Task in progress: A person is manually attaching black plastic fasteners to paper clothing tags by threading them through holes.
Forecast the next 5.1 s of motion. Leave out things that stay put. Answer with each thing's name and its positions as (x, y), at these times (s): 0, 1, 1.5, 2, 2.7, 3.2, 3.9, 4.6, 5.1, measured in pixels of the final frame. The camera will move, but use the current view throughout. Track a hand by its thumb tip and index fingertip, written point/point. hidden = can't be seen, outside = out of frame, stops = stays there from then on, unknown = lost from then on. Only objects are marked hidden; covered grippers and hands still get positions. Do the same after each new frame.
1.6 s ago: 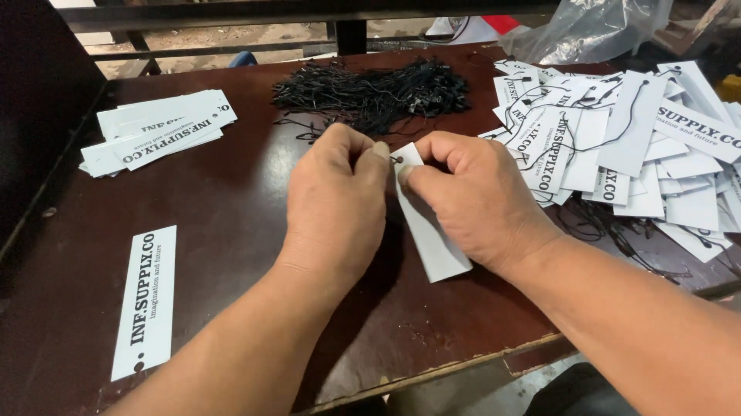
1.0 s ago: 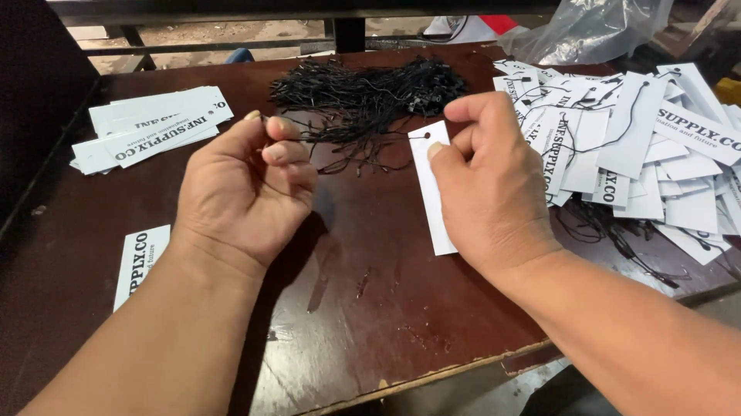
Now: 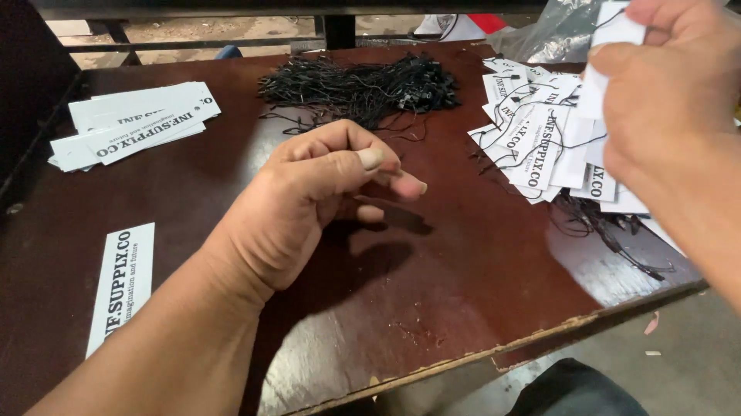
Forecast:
white paper clothing tag: (607, 60) (583, 109) stops
black string fastener: hidden hidden (449, 112) (455, 100) (466, 131) (502, 182) (451, 150) (456, 185) (412, 164)
left hand: (378, 163)/(383, 168) (419, 197)/(397, 167) (401, 182)/(363, 172) (396, 183)/(365, 176) (469, 95)/(466, 141) (423, 119)/(444, 105) (357, 100)/(367, 102) (332, 145)/(353, 131) (400, 163)/(408, 138)
right hand: (592, 49)/(630, 9) (468, 112)/(453, 104) (459, 108)/(457, 114) (470, 100)/(476, 108) (483, 143)/(469, 137) (556, 218)/(542, 223) (551, 195)/(541, 191) (476, 166)/(460, 160) (414, 172)/(405, 164)

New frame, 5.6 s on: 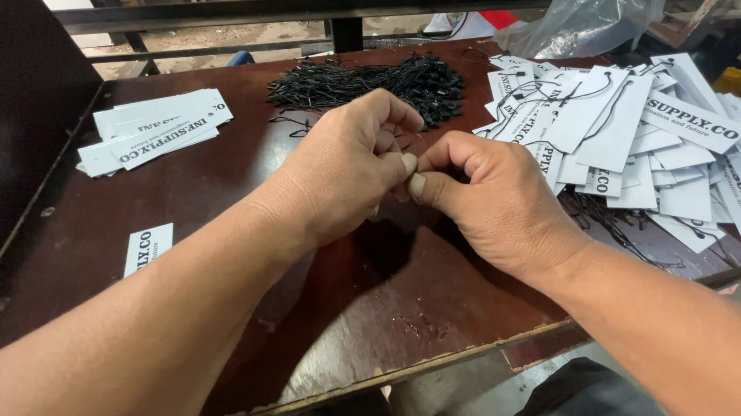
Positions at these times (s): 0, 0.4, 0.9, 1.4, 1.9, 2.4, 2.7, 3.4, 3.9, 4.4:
white paper clothing tag: (163, 141) (209, 137) (274, 132) (410, 206) (415, 209) (457, 210) (466, 215) (481, 165) (551, 110) (575, 120)
black string fastener: (411, 171) (410, 183) (408, 179) (430, 166) (426, 161) (410, 145) (399, 135) (375, 112) (541, 85) (553, 91)
left hand: (403, 161)/(418, 140) (198, 126)/(168, 113) (273, 114)/(290, 108) (415, 180)/(438, 159) (431, 162)/(437, 163) (428, 144)/(426, 159) (417, 148)/(409, 161) (278, 87)/(273, 110) (372, 133)/(375, 153) (359, 135)/(362, 139)
right hand: (409, 182)/(412, 184) (431, 166)/(432, 182) (430, 167)/(428, 180) (435, 157)/(435, 170) (432, 162)/(434, 174) (454, 158)/(432, 170) (441, 166)/(424, 173) (489, 135)/(489, 138) (569, 71)/(582, 62) (551, 58)/(534, 47)

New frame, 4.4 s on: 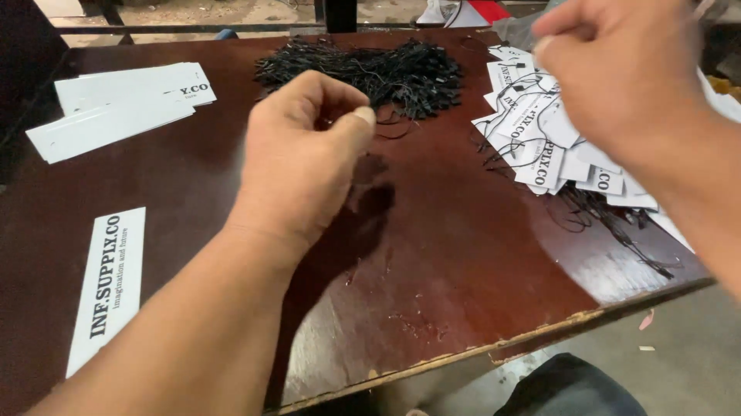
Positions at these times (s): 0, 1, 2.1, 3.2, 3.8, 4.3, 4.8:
white paper clothing tag: (588, 112) (644, 141) stops
black string fastener: (563, 81) (585, 96) stops
white paper clothing tag: (118, 90) (118, 90) (118, 90) (118, 90) (118, 90) (118, 90) (165, 89)
black string fastener: hidden (442, 99) (454, 110) (387, 81) (414, 139) (401, 158) (406, 151)
left hand: (361, 116)/(364, 121) (358, 142)/(372, 154) (425, 120)/(429, 118) (335, 20)/(349, 24) (357, 59)/(385, 49) (409, 128)/(432, 102) (182, 110)/(133, 101)
right hand: (561, 46)/(545, 34) (451, 76)/(463, 91) (479, 108)/(477, 92) (428, 168)/(425, 180) (460, 100)/(454, 98) (412, 141)/(413, 139) (427, 122)/(431, 139)

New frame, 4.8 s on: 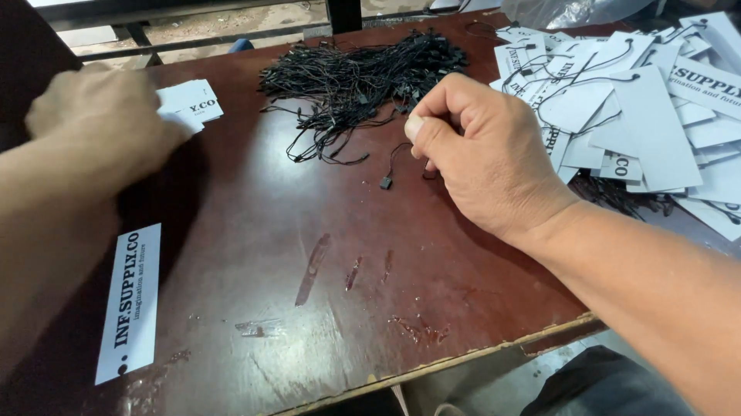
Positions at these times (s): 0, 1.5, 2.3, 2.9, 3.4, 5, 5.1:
white paper clothing tag: (170, 111) (411, 181) (419, 188) (429, 188) (457, 133) (647, 68) (604, 122)
black string fastener: (395, 155) (416, 125) (404, 136) (390, 133) (375, 111) (612, 73) (576, 129)
left hand: (187, 130)/(144, 124) (391, 158)/(418, 136) (401, 136)/(401, 141) (375, 130)/(370, 141) (289, 97)/(275, 123) (303, 89)/(326, 107) (293, 90)/(313, 104)
right hand: (415, 124)/(419, 141) (426, 125)/(424, 139) (405, 132)/(410, 149) (412, 144)/(408, 157) (476, 99)/(487, 114) outside/(740, 22) (692, 18)/(691, 22)

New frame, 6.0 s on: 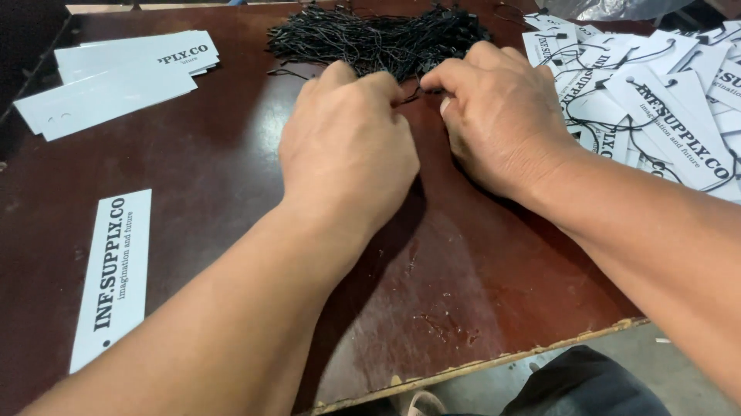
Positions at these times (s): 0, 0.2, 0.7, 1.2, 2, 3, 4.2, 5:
black string fastener: hidden hidden hidden hidden (412, 88) (462, 52) (458, 87) (480, 72)
left hand: (387, 118)/(400, 109) (387, 105)/(383, 96) (369, 62)/(351, 70) (368, 60)/(354, 67) (369, 45)/(360, 65) (396, 64)/(405, 71) (377, 70)/(403, 64) (385, 81)/(405, 73)
right hand: (453, 98)/(426, 87) (432, 105)/(421, 102) (444, 105)/(413, 106) (410, 104)/(395, 95) (432, 73)/(441, 85) (528, 41)/(520, 37) (539, 96)/(515, 87) (563, 72)/(546, 66)

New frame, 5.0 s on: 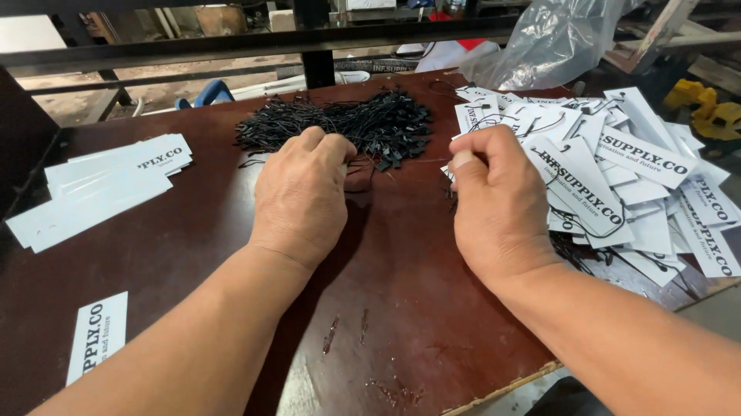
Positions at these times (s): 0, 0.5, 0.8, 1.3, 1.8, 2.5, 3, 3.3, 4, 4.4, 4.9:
black string fastener: (405, 161) (403, 162) (392, 194) (354, 180) (365, 164) (363, 167) (383, 147) (405, 140) (352, 174) (339, 139) (358, 197)
left hand: (330, 171)/(347, 162) (326, 155)/(324, 162) (327, 157)/(339, 151) (341, 178)/(356, 130) (345, 179)/(368, 139) (348, 170)/(362, 151) (330, 155)/(340, 145) (325, 163)/(332, 163) (300, 140)/(315, 137) (269, 87)/(290, 90) (338, 202)/(350, 177)
right hand: (466, 159)/(454, 155) (469, 167)/(452, 160) (447, 197)/(420, 203) (375, 192)/(358, 135) (378, 181)/(378, 180) (375, 183)/(362, 159) (402, 150)/(395, 165) (425, 141)/(411, 154) (393, 192)/(385, 198) (397, 189)/(395, 207) (383, 205)/(363, 174)

